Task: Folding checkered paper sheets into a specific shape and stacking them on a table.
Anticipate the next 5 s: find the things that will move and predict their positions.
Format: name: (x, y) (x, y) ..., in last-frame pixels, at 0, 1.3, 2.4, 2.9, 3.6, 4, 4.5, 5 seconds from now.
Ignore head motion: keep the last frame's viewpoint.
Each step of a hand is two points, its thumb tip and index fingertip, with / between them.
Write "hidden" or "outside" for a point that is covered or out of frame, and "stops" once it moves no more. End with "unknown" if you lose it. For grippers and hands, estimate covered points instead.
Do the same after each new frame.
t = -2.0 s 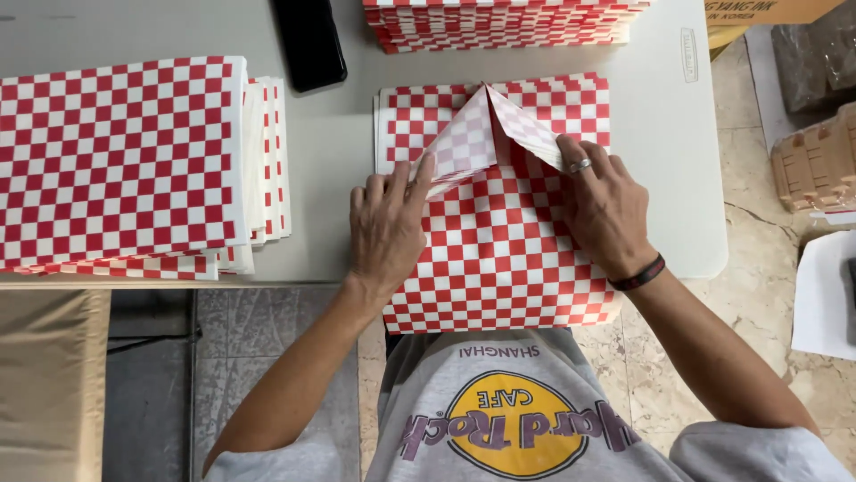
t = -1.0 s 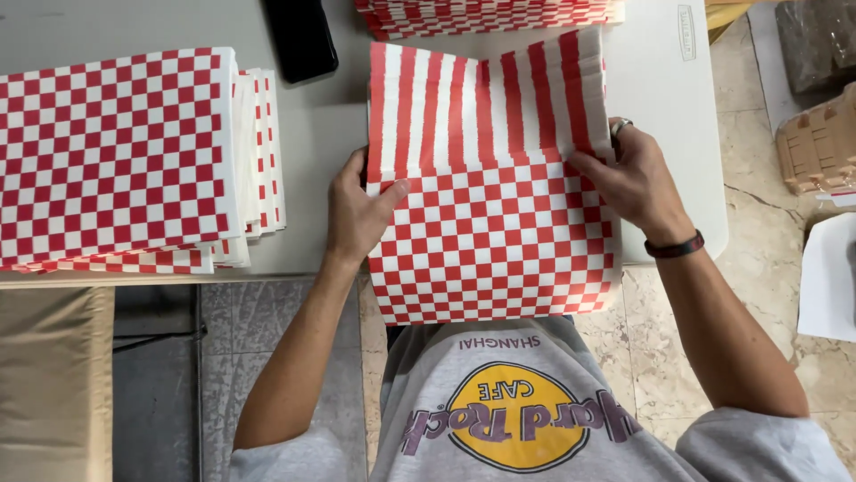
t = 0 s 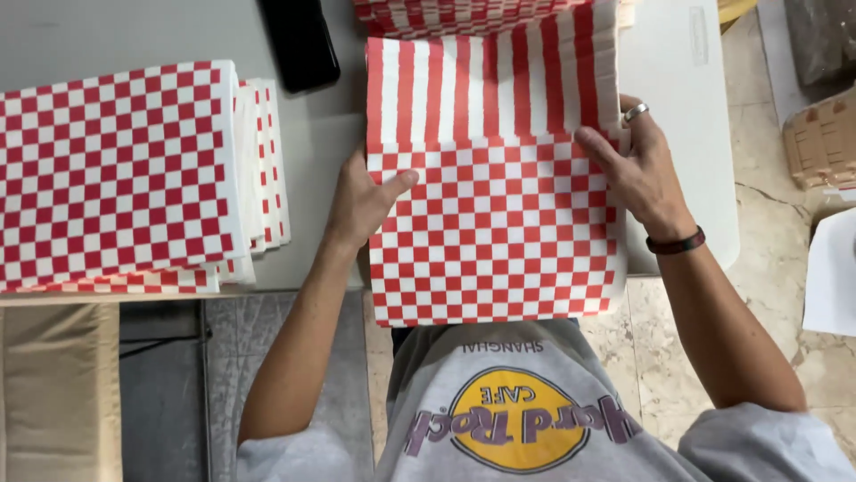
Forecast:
stack of red-and-white checkered paper: (492, 178) (492, 202) (505, 237) (511, 211) (505, 243) (507, 248) (501, 228) (513, 192)
left hand: (424, 184)/(404, 153) (408, 190)/(396, 157) (429, 217)/(410, 157) (402, 198)/(393, 167) (438, 232)/(457, 185) (422, 224)/(446, 175) (403, 207)/(395, 160) (387, 201)/(367, 154)
right hand: (574, 137)/(589, 103) (567, 154)/(576, 144) (590, 198)/(568, 140) (624, 187)/(618, 162) (573, 205)/(572, 142) (582, 202)/(569, 132) (591, 169)/(607, 120) (647, 181)/(661, 134)

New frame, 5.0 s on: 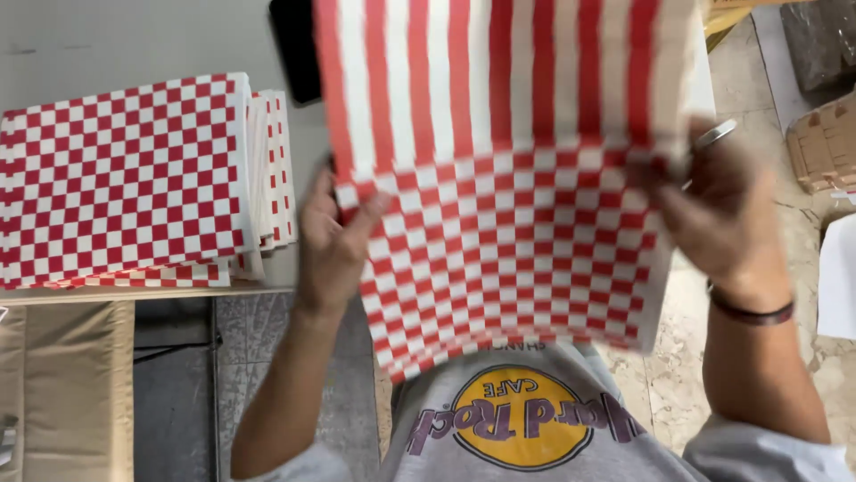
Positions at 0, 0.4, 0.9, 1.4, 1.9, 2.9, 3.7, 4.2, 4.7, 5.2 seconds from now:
stack of red-and-white checkered paper: (506, 181) (504, 98) (502, 109) (500, 106) (491, 106) (493, 164) (499, 170) (502, 170) (492, 168) (482, 162)
left hand: (387, 190)/(369, 148) (356, 136)/(300, 80) (389, 156)/(354, 105) (398, 156)/(371, 116) (374, 126)/(364, 117) (420, 156)/(362, 111) (503, 77)/(492, 91) (499, 102)/(494, 76) (414, 147)/(366, 125) (397, 151)/(370, 126)
right hand: (632, 169)/(644, 123) (680, 100)/(733, 47) (615, 124)/(630, 67) (599, 113)/(593, 94) (627, 82)/(619, 68) (596, 144)/(624, 127) (505, 279)/(497, 258) (529, 287)/(513, 271) (588, 154)/(623, 129) (575, 154)/(604, 120)

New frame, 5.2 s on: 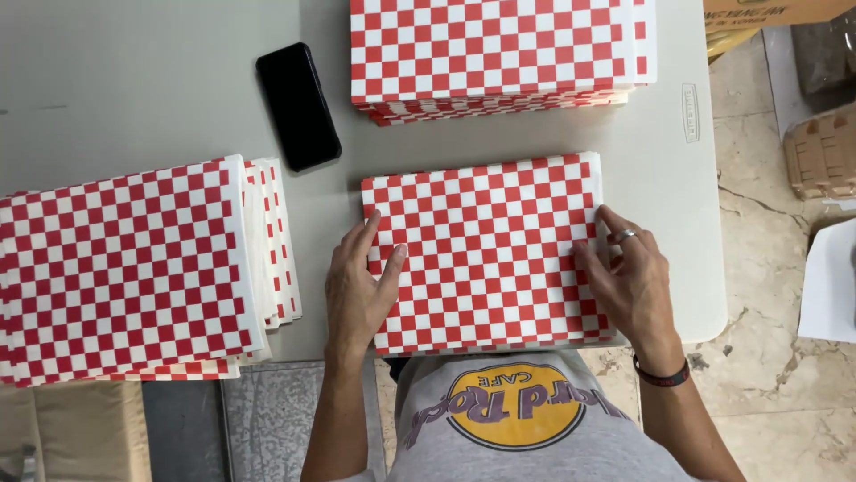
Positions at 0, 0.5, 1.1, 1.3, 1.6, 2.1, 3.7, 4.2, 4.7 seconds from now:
stack of red-and-white checkered paper: (487, 256) (490, 251) (486, 257) (489, 259) (492, 265) (485, 271) (499, 272) (503, 269) (496, 275)
single pale checkered paper sheet: hidden hidden hidden hidden hidden hidden (552, 360) (541, 379) (774, 389)
left hand: (403, 250)/(373, 215) (409, 264)/(380, 224) (488, 361)/(482, 322) (485, 361)/(483, 326) (477, 350)/(480, 335) (444, 374)/(436, 330) (508, 337)/(514, 333) (508, 328)/(515, 323) (535, 387)/(559, 319)
right hand: (579, 248)/(609, 211) (588, 256)/(614, 216) (475, 194)/(492, 176) (474, 188)/(498, 180) (477, 193)/(501, 181) (530, 229)/(533, 193) (529, 363)/(518, 371) (580, 441)/(586, 464) outside

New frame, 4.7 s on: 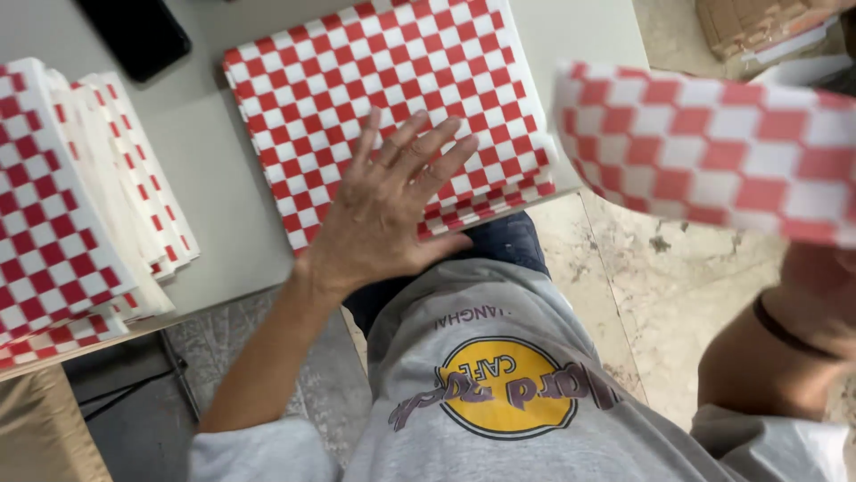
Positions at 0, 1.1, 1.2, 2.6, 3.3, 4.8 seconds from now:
stack of red-and-white checkered paper: (391, 114) (395, 123) (394, 124) (390, 134) (398, 138) (395, 121)
single pale checkered paper sheet: (716, 150) (386, 106) (386, 106) (391, 137) (396, 134) (395, 118)
left hand: (474, 247)/(470, 141) (375, 241)/(342, 170) (371, 237)/(340, 172) (399, 246)/(370, 194) (366, 274)/(282, 206) (343, 265)/(291, 200)
right hand: (854, 238)/outside (471, 270)/(460, 292) (478, 212)/(474, 225) (368, 51)/(380, 31) (518, 133)/(532, 80) (526, 115)/(532, 69)

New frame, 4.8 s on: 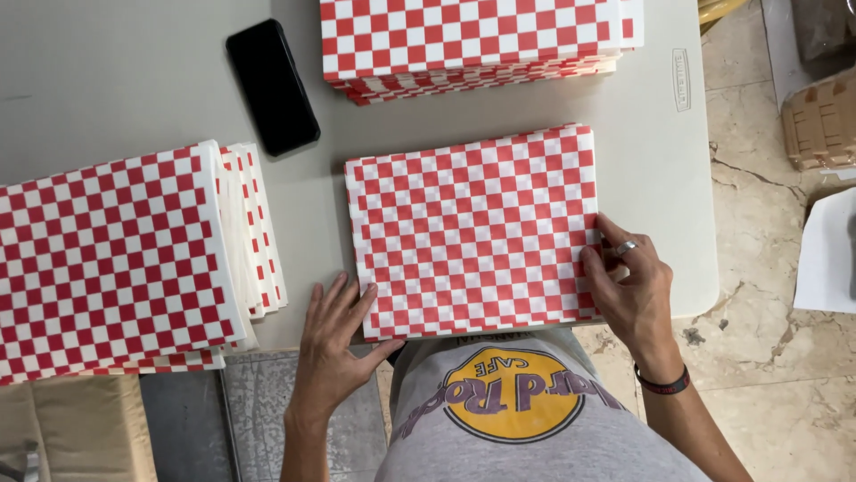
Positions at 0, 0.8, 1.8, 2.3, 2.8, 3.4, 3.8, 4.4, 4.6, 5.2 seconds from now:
left hand: (401, 343)/(372, 285) (538, 159)/(532, 126) (537, 144)/(535, 133) (530, 135)/(516, 177) (537, 159)/(529, 141) (524, 171)/(535, 164) (528, 161)/(522, 169) (534, 153)/(511, 174) (529, 154)/(522, 148) (533, 155)/(506, 171)
right hand: (590, 255)/(603, 216) (575, 164)/(577, 130) (585, 186)/(563, 144) (598, 172)/(572, 128) (653, 162)/(635, 107) (625, 167)/(611, 124) (651, 197)/(576, 157) (616, 181)/(573, 133) (650, 167)/(614, 118) (608, 177)/(575, 132)

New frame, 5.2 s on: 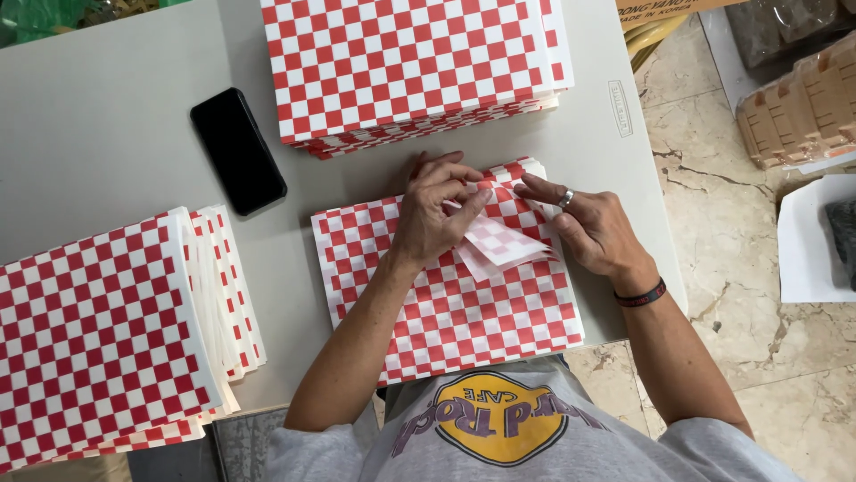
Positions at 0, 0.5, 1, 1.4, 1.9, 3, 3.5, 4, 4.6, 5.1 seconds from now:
stack of red-and-white checkered paper: (447, 276) (446, 277) (447, 276) (446, 276) (445, 278) (438, 284) (441, 295) (446, 287) stops
single pale checkered paper sheet: (447, 274) (446, 275) (447, 275) (446, 275) (445, 276) (437, 283) (442, 291) (447, 284) stops
left hand: (490, 195)/(467, 212) (473, 185)/(468, 217) (487, 201)/(478, 179) (482, 184)/(470, 220) (467, 183)/(469, 210) (479, 186)/(475, 169) (486, 203)/(478, 190) (486, 199)/(485, 207) (482, 192)/(474, 219) (491, 206)/(483, 181)
right hand: (556, 215)/(523, 173) (567, 202)/(541, 162) (584, 204)/(553, 156) (562, 201)/(536, 160) (579, 200)/(548, 155) (557, 198)/(538, 164) (565, 219)/(537, 169) (550, 215)/(530, 173) (557, 207)/(536, 167) (571, 216)/(545, 164)

